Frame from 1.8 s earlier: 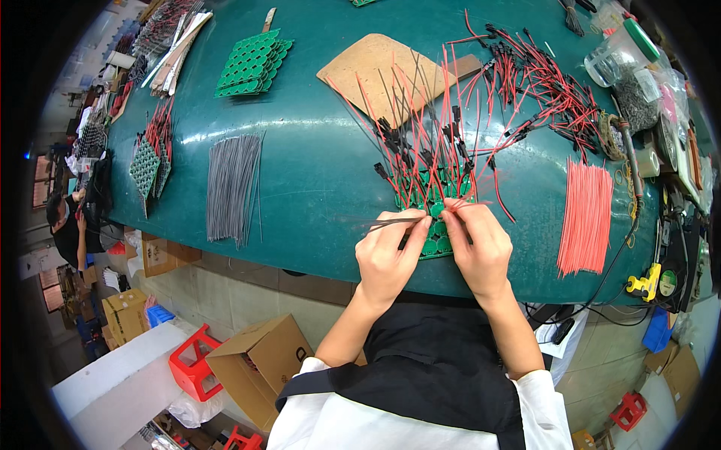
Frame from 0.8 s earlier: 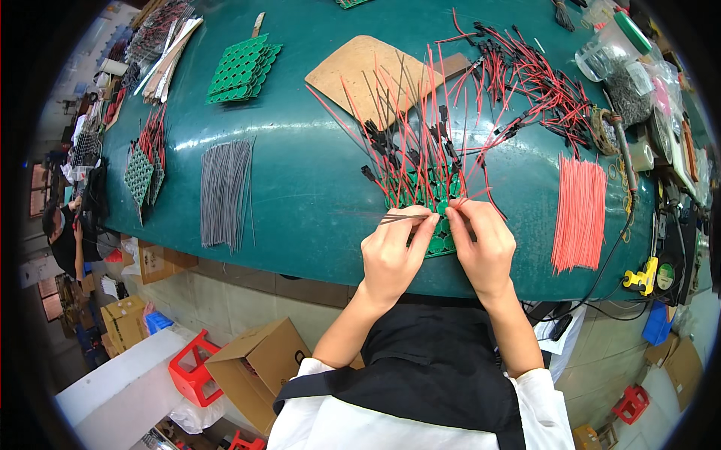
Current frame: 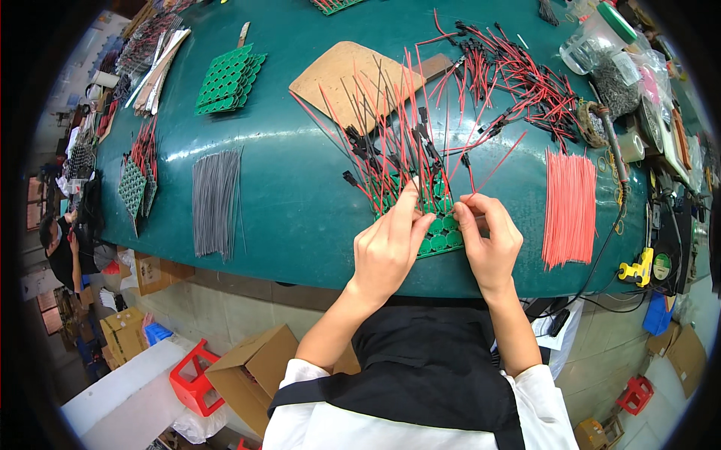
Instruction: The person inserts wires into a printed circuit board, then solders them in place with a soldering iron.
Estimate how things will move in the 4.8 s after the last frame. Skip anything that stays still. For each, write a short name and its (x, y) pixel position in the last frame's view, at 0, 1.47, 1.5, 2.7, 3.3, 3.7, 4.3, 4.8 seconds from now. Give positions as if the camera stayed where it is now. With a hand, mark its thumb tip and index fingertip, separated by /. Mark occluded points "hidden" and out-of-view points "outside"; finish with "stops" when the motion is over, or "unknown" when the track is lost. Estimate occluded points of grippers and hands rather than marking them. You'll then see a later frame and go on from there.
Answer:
small bunch of thin black wires: (417, 186) (408, 232) (407, 235) hidden hidden hidden hidden hidden
short red lead with black connector: (471, 178) (471, 178) (471, 178) (472, 189) (494, 208) (417, 240) (426, 220) (432, 219)
short red lead with black connector: hidden hidden hidden hidden hidden hidden (502, 191) (529, 195)
short red lead with black connector: hidden hidden hidden hidden hidden hidden (504, 226) (518, 233)
left hand: (425, 215)/(413, 182) (436, 226)/(432, 221) (438, 226)/(434, 221) (353, 268)/(352, 258) (430, 282)/(432, 263) (441, 263)/(440, 254) (436, 229)/(431, 226) (439, 227)/(433, 225)
right hand: (459, 206)/(466, 199) (457, 222)/(463, 215) (457, 222)/(464, 215) (490, 226)/(501, 216) (494, 250)/(507, 250) (454, 268)/(461, 254) (506, 224)/(509, 214) (532, 221)/(524, 215)

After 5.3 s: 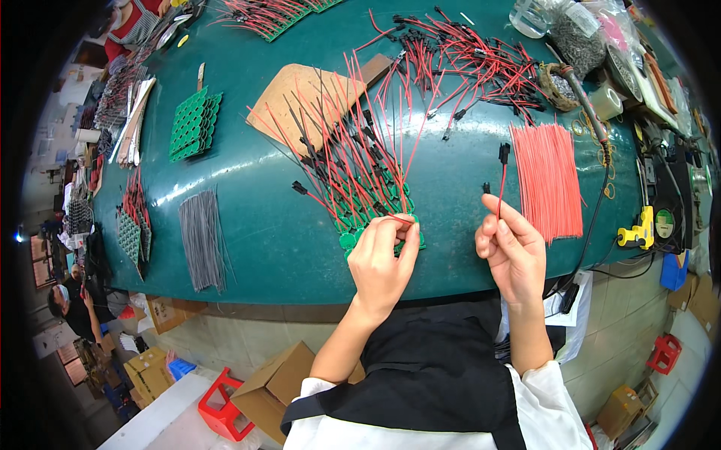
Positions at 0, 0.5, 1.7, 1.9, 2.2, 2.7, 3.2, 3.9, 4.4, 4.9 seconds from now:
short red lead with black connector: (502, 180) (397, 248) (388, 219) hidden hidden hidden hidden hidden hidden hidden
short red lead with black connector: (488, 193) (488, 193) (488, 210) (478, 204) (403, 259) (344, 232) (345, 235) (355, 232) (379, 230) (352, 239)
short red lead with connector: hidden hidden hidden hidden hidden hidden (455, 141) (488, 179) (478, 218) hidden
left hand: (411, 225)/(405, 226) (428, 265)/(420, 244) (400, 227)/(391, 219) (401, 222)/(382, 211) (422, 267)/(413, 249) (377, 236)/(369, 227) (375, 237)/(368, 229) (382, 234)/(376, 226) (392, 232)/(382, 226) (393, 263)/(393, 257)
right hand: (506, 220)/(487, 199) (433, 262)/(440, 256) (498, 244)/(509, 248) (486, 241)/(498, 242) (435, 262)/(442, 260) (444, 128)/(465, 127) (464, 164)/(478, 165) (488, 217)/(496, 220) (490, 246)/(495, 258) (450, 233)/(454, 253)

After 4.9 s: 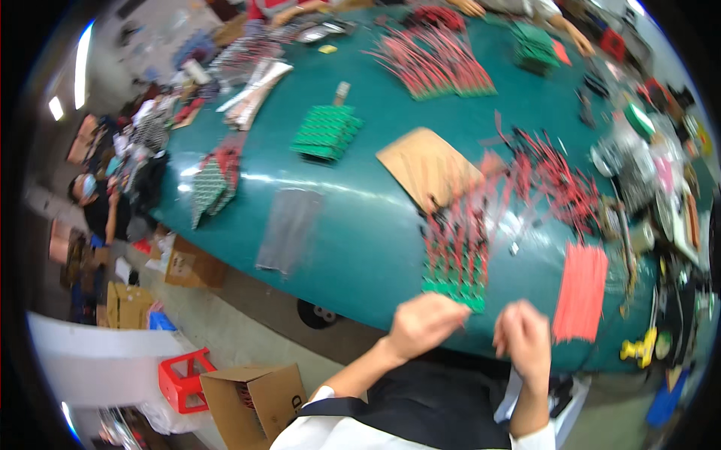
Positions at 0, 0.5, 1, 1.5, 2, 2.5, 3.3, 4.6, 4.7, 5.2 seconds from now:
short red lead with black connector: (432, 287) (410, 285) (412, 287) (412, 288) (415, 288) (430, 283) hidden hidden (402, 289) (403, 294)
short red and black lead with connector: (522, 231) (519, 246) (529, 280) (528, 279) (527, 279) (526, 275) hidden hidden hidden hidden
left hand: (457, 316)/(462, 310) (432, 293)/(429, 285) (429, 293)/(425, 287) (428, 293)/(425, 286) (431, 293)/(428, 287) (436, 291)/(434, 286) (457, 326)/(462, 318) unknown
right hand: (507, 307)/(503, 323) (522, 267)/(534, 270) (523, 304)/(530, 306) (522, 302)/(529, 305) (522, 303)/(529, 306) (523, 301)/(529, 303) (473, 333)/(474, 339) (482, 314)/(486, 307) stops

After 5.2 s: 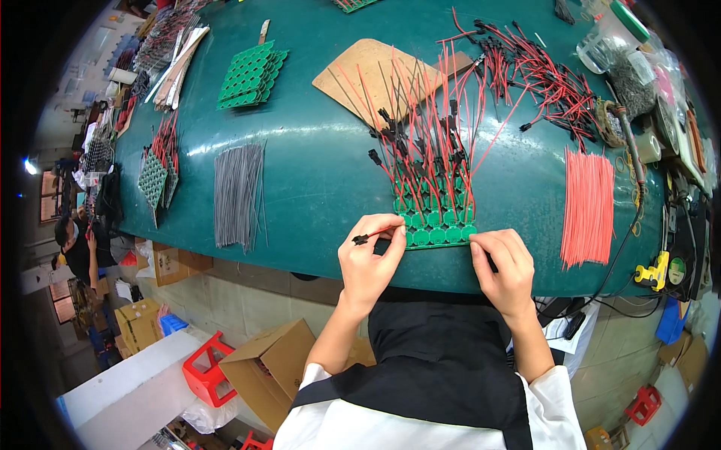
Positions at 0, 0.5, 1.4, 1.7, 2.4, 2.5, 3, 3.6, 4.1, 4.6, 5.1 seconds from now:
short red lead with black connector: (375, 234) (387, 193) hidden hidden hidden hidden hidden hidden hidden hidden hidden
bunch of thin black wires: hidden hidden hidden (239, 193) (293, 222) (298, 223) (330, 230) (366, 224) (399, 204) (382, 220) (382, 229)
bunch of thin red wires: hidden hidden (587, 205) (585, 199) (605, 224) (586, 242) (545, 230) (474, 206) (463, 206) (487, 199) (462, 198)
left hand: (401, 228)/(398, 220) (404, 220)/(394, 211) (257, 199)/(242, 201) (247, 197)/(239, 202) (282, 215)/(286, 204) (305, 220)/(304, 208) (366, 227)/(362, 215) (398, 229)/(392, 221) (405, 227)/(400, 216) (412, 230)/(406, 220) (415, 226)/(409, 218)
right hand: (475, 244)/(478, 239) (575, 223)/(583, 226) (591, 217)/(595, 217) (593, 221)/(598, 220) (575, 228)/(573, 218) (551, 229)/(553, 220) (494, 228)/(495, 218) (429, 222)/(431, 213) (428, 223)/(433, 209) (444, 217)/(449, 208) (436, 218)/(440, 206)

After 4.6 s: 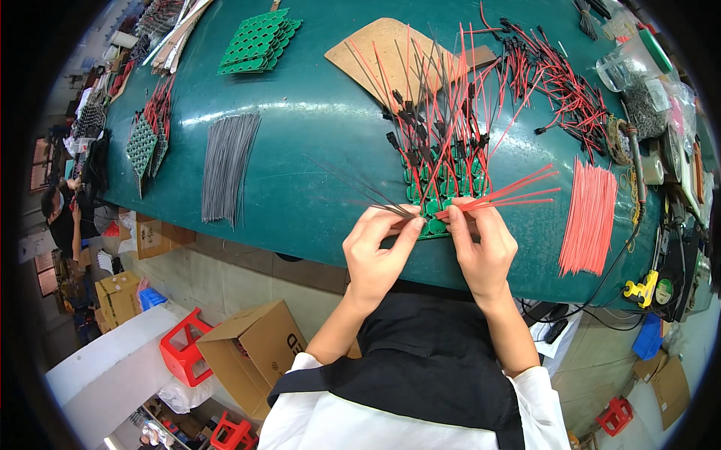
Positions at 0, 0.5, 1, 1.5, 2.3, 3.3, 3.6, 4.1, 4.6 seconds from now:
bunch of thin black wires: (385, 207) (385, 217) (424, 187) (400, 213) (434, 201) (414, 216) (412, 217) (413, 232) (442, 217)
bunch of thin red wires: (498, 198) (473, 194) (516, 195) (506, 196) (525, 196) (538, 198) (540, 200) stops
left hand: (416, 221)/(412, 210) (420, 217)/(415, 208) (424, 216)/(421, 202) (440, 216)/(434, 210) (442, 214)/(436, 202) (451, 215)/(447, 205) (453, 212)/(449, 201) (454, 213)/(452, 204) (458, 213)/(460, 202)
right hand: (451, 211)/(459, 202) (443, 211)/(450, 200) (466, 209)/(474, 204) (462, 210)/(471, 199) (481, 208)/(491, 203) (493, 209)/(502, 194) (496, 209)/(505, 197) stops

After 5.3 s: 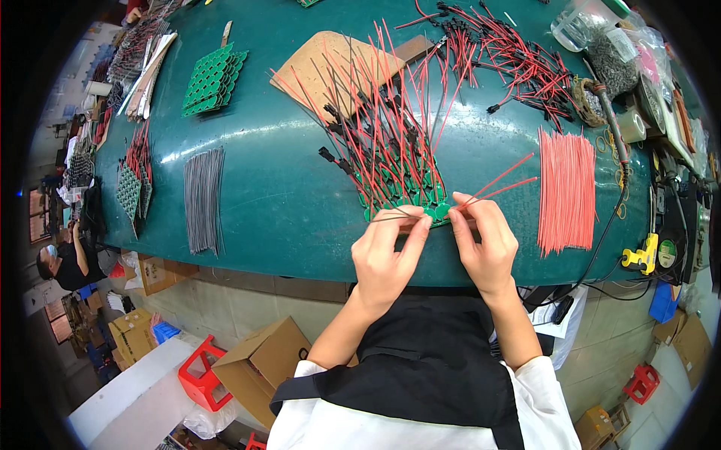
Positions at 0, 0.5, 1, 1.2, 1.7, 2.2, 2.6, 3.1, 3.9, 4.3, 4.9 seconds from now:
bunch of thin black wires: (389, 219) (389, 231) (394, 228) (396, 226) (413, 198) (381, 216) (385, 216) (396, 215) hidden hidden hidden
bunch of thin red wires: (496, 188) (487, 183) (491, 194) (495, 195) (497, 197) (474, 206) (443, 181) hidden hidden hidden hidden
short red lead with black connector: hidden hidden hidden hidden hidden (508, 99) (508, 99) (508, 99) (473, 226) (384, 256) (387, 232)
left hand: (424, 220)/(415, 211) (427, 219)/(420, 209) (428, 218)/(422, 209) (426, 218)/(421, 210) (429, 215)/(416, 184) (414, 222)/(408, 213) (414, 223)/(409, 214) (416, 220)/(409, 209) (412, 246)/(408, 241) (411, 245)/(413, 234) (406, 225)/(404, 217)
right hand: (453, 212)/(461, 198) (449, 216)/(457, 192) (454, 215)/(460, 193) (455, 214)/(462, 193) (456, 215)/(464, 197) (435, 220)/(443, 211) (437, 221)/(442, 203) (463, 206)/(469, 193) (468, 262)/(477, 265) (500, 170)/(507, 171) (501, 108)/(503, 94)

